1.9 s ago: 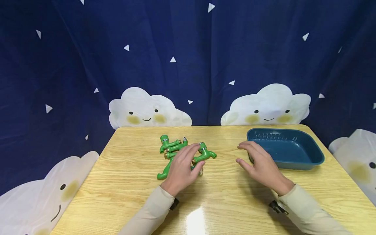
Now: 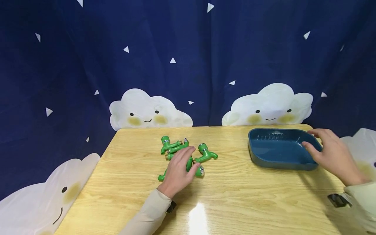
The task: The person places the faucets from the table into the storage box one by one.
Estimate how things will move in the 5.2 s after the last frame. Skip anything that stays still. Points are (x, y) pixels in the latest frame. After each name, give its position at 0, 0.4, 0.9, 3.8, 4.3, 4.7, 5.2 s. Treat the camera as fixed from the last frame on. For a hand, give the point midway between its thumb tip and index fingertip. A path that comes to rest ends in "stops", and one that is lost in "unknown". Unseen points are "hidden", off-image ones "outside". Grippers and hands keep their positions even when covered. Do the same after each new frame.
dark teal plastic storage box: (286, 149) (286, 149) (286, 149) hidden hidden (279, 149) (268, 151)
right hand: (309, 137) (316, 135) (321, 136) unknown

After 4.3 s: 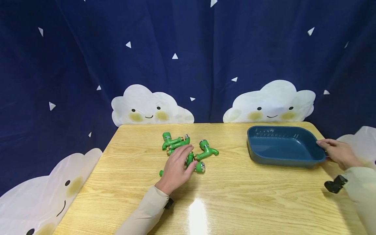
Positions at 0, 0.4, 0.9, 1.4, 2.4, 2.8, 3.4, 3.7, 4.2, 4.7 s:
dark teal plastic storage box: hidden (280, 146) (269, 148) (262, 148) (248, 150) (240, 152) (237, 153) stops
green plastic faucet: (207, 151) (207, 151) (207, 151) (207, 151) (203, 149) (199, 148) stops

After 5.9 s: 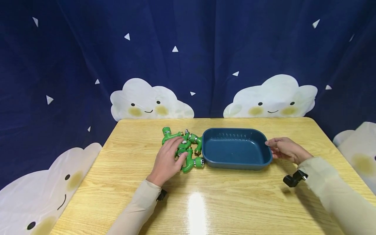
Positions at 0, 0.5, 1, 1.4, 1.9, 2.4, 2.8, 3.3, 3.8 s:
left hand: (187, 145) (184, 146) (178, 145) (176, 148) (179, 156) (181, 164) (181, 166) (180, 166) (176, 164)

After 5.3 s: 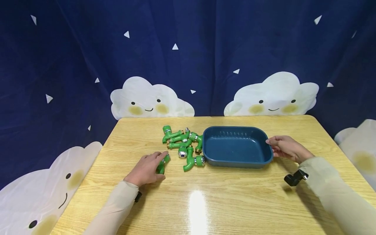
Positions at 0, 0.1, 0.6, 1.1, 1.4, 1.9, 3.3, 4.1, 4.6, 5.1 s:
green plastic faucet: (163, 163) (163, 163) (162, 162) (161, 162) (161, 162) (161, 161) (167, 155) (178, 147) (184, 145) (195, 143)
left hand: (168, 164) (168, 164) (168, 162) (168, 162) (168, 162) (168, 162) (174, 155) (186, 146) (192, 143) (203, 141)

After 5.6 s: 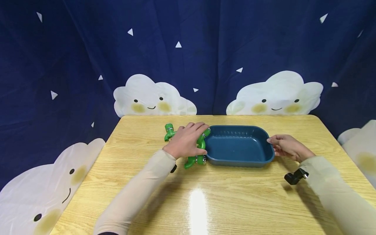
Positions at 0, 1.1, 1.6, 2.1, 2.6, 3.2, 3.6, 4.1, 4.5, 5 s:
green plastic faucet: (202, 139) (218, 140) (225, 141) (226, 143) (226, 144) (227, 148) (227, 148) (226, 148) (225, 149) (223, 151)
left hand: (210, 139) (226, 140) (232, 143) (233, 145) (233, 146) (233, 149) (233, 149) (232, 149) (233, 149) (234, 144)

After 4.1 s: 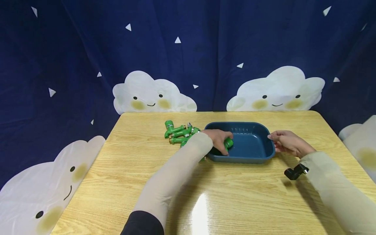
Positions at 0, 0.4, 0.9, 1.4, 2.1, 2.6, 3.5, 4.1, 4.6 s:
left hand: (233, 146) (233, 146) (234, 141) (230, 135) (220, 129) (204, 133) (198, 151) (201, 155) (198, 154)

